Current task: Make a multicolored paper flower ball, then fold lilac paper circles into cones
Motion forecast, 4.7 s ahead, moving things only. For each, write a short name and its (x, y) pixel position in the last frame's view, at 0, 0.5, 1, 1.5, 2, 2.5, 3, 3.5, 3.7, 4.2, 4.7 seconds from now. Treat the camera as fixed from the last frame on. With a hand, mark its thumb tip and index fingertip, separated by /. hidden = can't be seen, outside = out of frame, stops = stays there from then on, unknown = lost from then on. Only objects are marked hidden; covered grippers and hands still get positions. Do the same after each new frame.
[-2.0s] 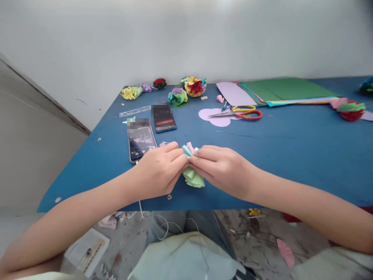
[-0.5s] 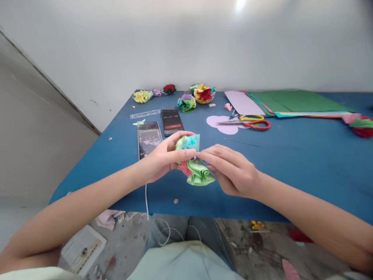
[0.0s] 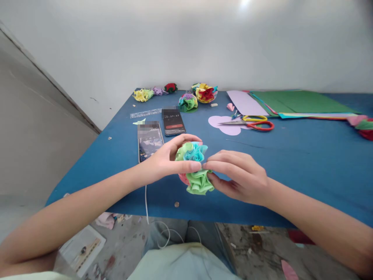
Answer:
green, blue and pink paper flower ball: (194, 166) (196, 171) (200, 172) (203, 186) (204, 180) (206, 178) (206, 177) (206, 181) (205, 182) (205, 179) (206, 177)
left hand: (202, 166)/(203, 142) (205, 180)/(209, 147) (203, 179)/(205, 165) (197, 175)/(201, 182) (196, 169)/(200, 174) (196, 169)/(200, 172) (196, 168)/(201, 171) (197, 170)/(197, 174) (194, 173)/(196, 177) (193, 171)/(194, 176) (194, 171)/(199, 173)
right hand: (209, 176)/(203, 171) (205, 176)/(207, 167) (205, 174)/(206, 173) (204, 184)/(215, 183) (209, 169)/(208, 163) (207, 170)/(204, 167) (206, 169)/(215, 166) (205, 174)/(204, 171) (205, 175)/(206, 173) (210, 168)/(214, 167) (213, 173)/(207, 170)

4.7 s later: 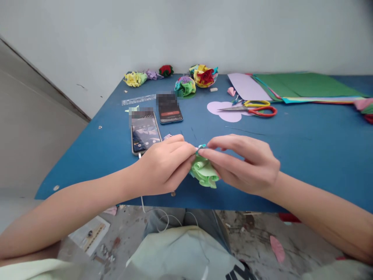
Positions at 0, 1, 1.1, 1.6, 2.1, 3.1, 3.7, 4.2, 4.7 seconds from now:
left hand: (191, 160)/(195, 162) (193, 160)/(194, 162) (193, 160)/(192, 164) (192, 159)/(191, 164) (193, 162)/(193, 162) (194, 161)/(192, 163) (194, 159)/(186, 170) (194, 161)/(186, 169) (194, 164)/(187, 172)
right hand: (211, 161)/(204, 159) (206, 156)/(204, 157) (207, 154)/(206, 154) (205, 158)/(203, 157) (207, 156)/(204, 154) (204, 156)/(200, 158) (205, 161)/(199, 161) (205, 160)/(201, 165) (206, 162)/(204, 167)

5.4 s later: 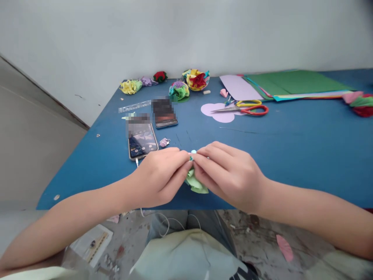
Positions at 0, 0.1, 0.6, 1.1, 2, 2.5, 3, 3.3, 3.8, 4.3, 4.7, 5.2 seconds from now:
green, blue and pink paper flower ball: (195, 171) (193, 166) (198, 174) (196, 160) (194, 156) (193, 156) (192, 162) (191, 164) (189, 155) (189, 161) (190, 161) (189, 164)
left hand: (189, 166)/(182, 177) (190, 165)/(183, 176) (187, 170)/(181, 180) (190, 167)/(181, 179) (186, 165)/(183, 166) (184, 160)/(181, 165) (184, 162)/(186, 162) (187, 162)/(186, 167) (181, 160)/(182, 162) (182, 162)/(180, 166) (182, 163)/(178, 169) (184, 169)/(175, 177)
right hand: (195, 165)/(196, 166) (195, 165)/(195, 161) (204, 171)/(201, 181) (196, 171)/(195, 167) (198, 162)/(197, 162) (195, 160)/(196, 161) (196, 161)/(194, 163) (193, 161)/(195, 164) (191, 160)/(193, 161) (190, 162)/(191, 163) (193, 165)/(190, 167) (192, 169)/(190, 171)

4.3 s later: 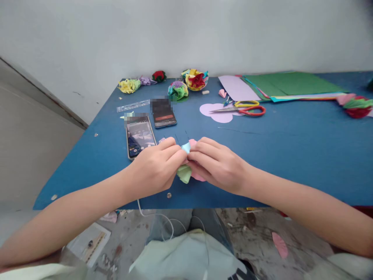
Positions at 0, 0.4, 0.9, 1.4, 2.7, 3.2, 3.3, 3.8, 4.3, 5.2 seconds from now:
left hand: (181, 161)/(179, 166) (180, 163)/(177, 169) (183, 168)/(174, 177) (170, 154)/(165, 158) (162, 166)/(163, 167) (178, 191)/(170, 189) (177, 189)/(168, 189) (176, 193)/(169, 190) (175, 187)/(168, 186) (126, 142)/(140, 145)
right hand: (189, 162)/(190, 163) (192, 165)/(188, 167) (191, 169)/(189, 171) (193, 176)/(185, 171) (199, 162)/(195, 161) (198, 165)/(192, 164) (198, 165)/(192, 164) (196, 155)/(191, 161) (198, 156)/(193, 162) (201, 155)/(198, 160)

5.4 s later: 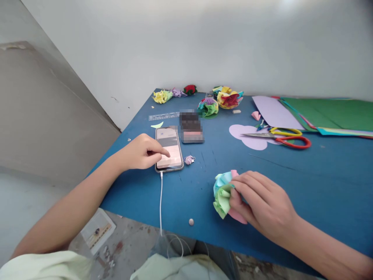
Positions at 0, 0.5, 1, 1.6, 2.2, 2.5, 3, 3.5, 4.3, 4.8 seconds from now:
green, blue and pink paper flower ball: (227, 194) (228, 196) (227, 197) (241, 192) (222, 167) (222, 172) (220, 169) (228, 173) (226, 183) (231, 163)
left hand: (158, 154)/(169, 159) (153, 137)/(161, 134) (160, 146)/(167, 143) (240, 168)/(254, 182) (226, 161)/(230, 154) (231, 171)/(230, 150) (227, 159)/(230, 155) (226, 159)/(230, 164) (231, 172)/(220, 180) (224, 158)/(227, 144)
right hand: (235, 187)/(231, 189) (235, 188)/(231, 190) (232, 189)/(230, 193) (254, 186)/(247, 186) (238, 180)/(236, 170) (235, 185)/(232, 182) (232, 186)/(229, 184) (243, 171)/(237, 169) (236, 181)/(237, 178) (244, 165)/(245, 155)

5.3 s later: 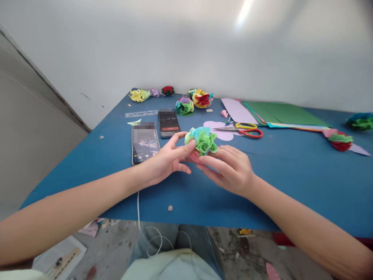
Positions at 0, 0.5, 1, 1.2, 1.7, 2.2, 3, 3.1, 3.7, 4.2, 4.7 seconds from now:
green, blue and pink paper flower ball: (200, 144) (204, 144) (205, 145) (207, 147) (206, 147) (205, 150) (201, 159) (200, 160) (199, 161) (200, 162) (204, 168)
left hand: (195, 142)/(195, 135) (203, 155)/(197, 144) (201, 156)/(196, 147) (200, 159)/(196, 150) (200, 164)/(191, 151) (202, 172)/(191, 149) (196, 164)/(197, 164) (196, 166)/(197, 166) (197, 169)/(195, 169) (193, 170)/(194, 172) (200, 183)/(203, 181)
right hand: (205, 167)/(201, 162) (210, 167)/(201, 166) (205, 163)/(204, 153) (208, 162)/(205, 155) (207, 161)/(206, 152) (210, 163)/(207, 153) (201, 168)/(201, 161) (203, 167)/(201, 162) (207, 167)/(200, 162) (208, 164)/(204, 159) (202, 161)/(214, 162)

